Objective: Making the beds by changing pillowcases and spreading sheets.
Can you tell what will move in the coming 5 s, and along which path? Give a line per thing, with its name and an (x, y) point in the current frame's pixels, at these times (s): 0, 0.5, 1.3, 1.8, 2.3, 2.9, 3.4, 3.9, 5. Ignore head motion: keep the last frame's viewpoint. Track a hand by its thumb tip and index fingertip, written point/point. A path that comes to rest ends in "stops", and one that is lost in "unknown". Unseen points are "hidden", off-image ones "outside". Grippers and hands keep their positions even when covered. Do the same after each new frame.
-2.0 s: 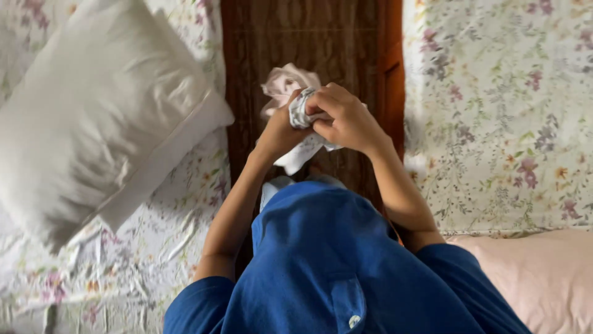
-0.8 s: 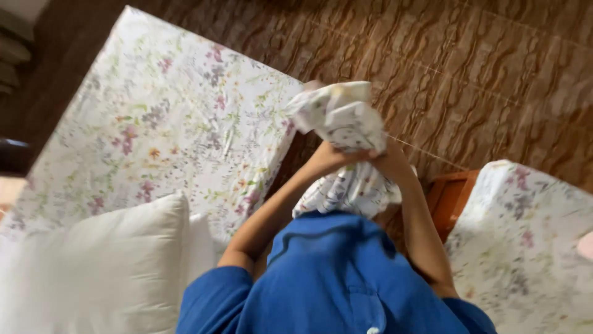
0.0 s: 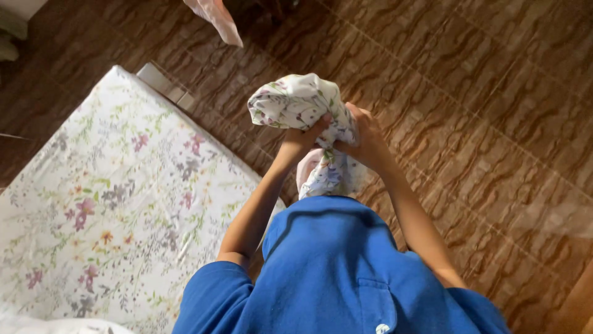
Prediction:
bundle of floral and pink pillowcases: (315, 121) outside outside outside outside outside outside hidden hidden
large cream pillow: (56, 327) (56, 327) hidden hidden hidden outside (132, 15) hidden hidden
left hand: (328, 120)/(326, 115) outside outside outside outside outside (253, 41)/(248, 60) (323, 90)/(332, 108) outside
right hand: (335, 147)/(346, 105) outside outside outside outside outside outside/(174, 6) (240, 86)/(216, 104) (232, 326)/(209, 325)

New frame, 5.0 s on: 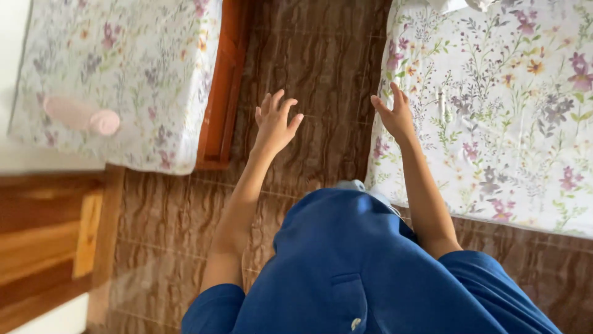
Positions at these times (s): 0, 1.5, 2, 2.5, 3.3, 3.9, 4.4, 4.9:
left hand: (301, 117)/(294, 102) outside outside outside outside outside outside outside
right hand: (374, 97)/(395, 81) outside outside outside outside unknown

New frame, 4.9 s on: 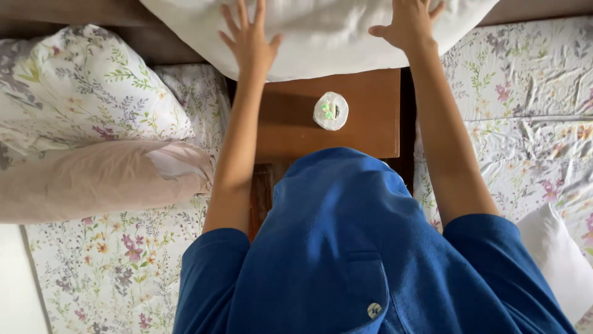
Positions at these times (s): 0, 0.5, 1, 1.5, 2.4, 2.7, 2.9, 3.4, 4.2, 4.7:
large cream pillow: (324, 28) (313, 56) stops
small white pillow: (556, 264) (556, 264) (556, 264) (556, 264) (556, 264) (556, 264) (556, 264) (556, 264) (556, 264) (517, 305)
wrapped tissue roll: (330, 111) (330, 111) (331, 121) (354, 154) (356, 178) (356, 186) (362, 186) (370, 192) stops
wooden nightstand drawer: hidden hidden hidden (323, 167) (325, 172) (331, 176) (333, 178) (350, 180) stops
left hand: (276, 34)/outside (291, 54)/(281, 18) (305, 144)/(306, 121) (332, 176)/(329, 163) (331, 206)/(328, 189) (341, 216)/(339, 203) (345, 210)/(343, 199) (369, 187)/(366, 179) (487, 292)/(506, 294) (504, 317)/(525, 316)

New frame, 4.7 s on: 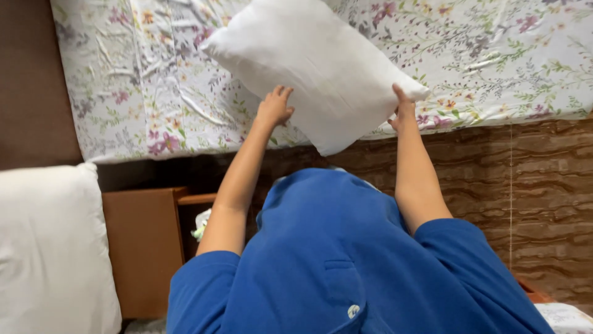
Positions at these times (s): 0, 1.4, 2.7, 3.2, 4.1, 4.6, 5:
small white pillow: (313, 70) (303, 84) (96, 273) (88, 279) (122, 257) (164, 260) (153, 264)
left hand: (293, 112)/(291, 89) (267, 102)/(266, 83) (63, 323)/outside outside (92, 301)/(81, 299) (184, 278)/(166, 292) (171, 269)/(136, 265)
right hand: (393, 87)/(405, 92) (373, 84)/(387, 74) (71, 236)/(60, 196) (43, 234)/(38, 190) (105, 200)/(114, 194) (165, 224)/(166, 200) (157, 238)/(141, 217)

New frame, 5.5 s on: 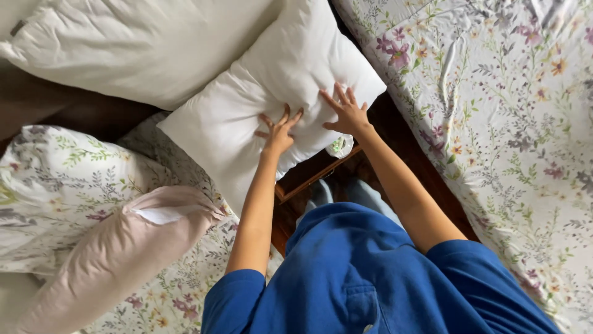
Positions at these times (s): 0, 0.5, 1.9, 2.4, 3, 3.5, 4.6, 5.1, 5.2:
small white pillow: (273, 107) (277, 97) (316, 81) stops
floral bed sheet: (519, 139) (519, 139) (519, 139) (533, 127) outside outside (583, 205) outside outside
left hand: (287, 136)/(301, 108) (323, 105)/(319, 89) (391, 52)/(385, 39) (406, 59)/(398, 56) (501, 83)/(471, 90) (582, 165)/(572, 140) outside outside/(576, 254) outside/(571, 269)
right hand: (324, 130)/(319, 91) (375, 135)/(385, 111) (438, 52)/(438, 45) (435, 60)/(435, 55) (481, 116)/(509, 80) outside (557, 215)/(552, 213) outside outside

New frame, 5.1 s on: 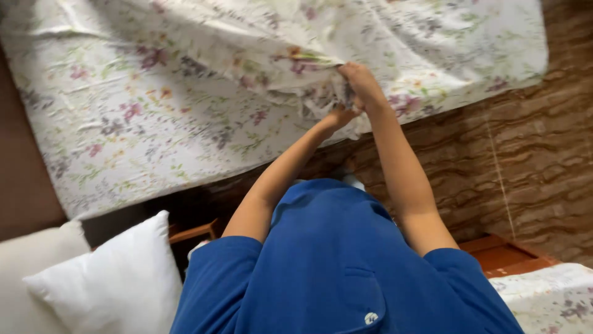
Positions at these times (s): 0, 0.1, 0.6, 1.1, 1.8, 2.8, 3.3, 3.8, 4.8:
floral bed sheet: (343, 51) (342, 50) (368, 33) (352, 1) (396, 16) outside outside outside outside
left hand: (360, 108)/(348, 105) (368, 100)/(366, 109) (398, 69)/(406, 71) (496, 69)/(471, 60) (514, 81)/(496, 95) outside outside outside (426, 39)/(417, 46)
right hand: (340, 66)/(336, 70) (358, 67)/(355, 64) (418, 101)/(400, 113) (585, 13)/(587, 9) outside outside outside (454, 24)/(447, 5) outside

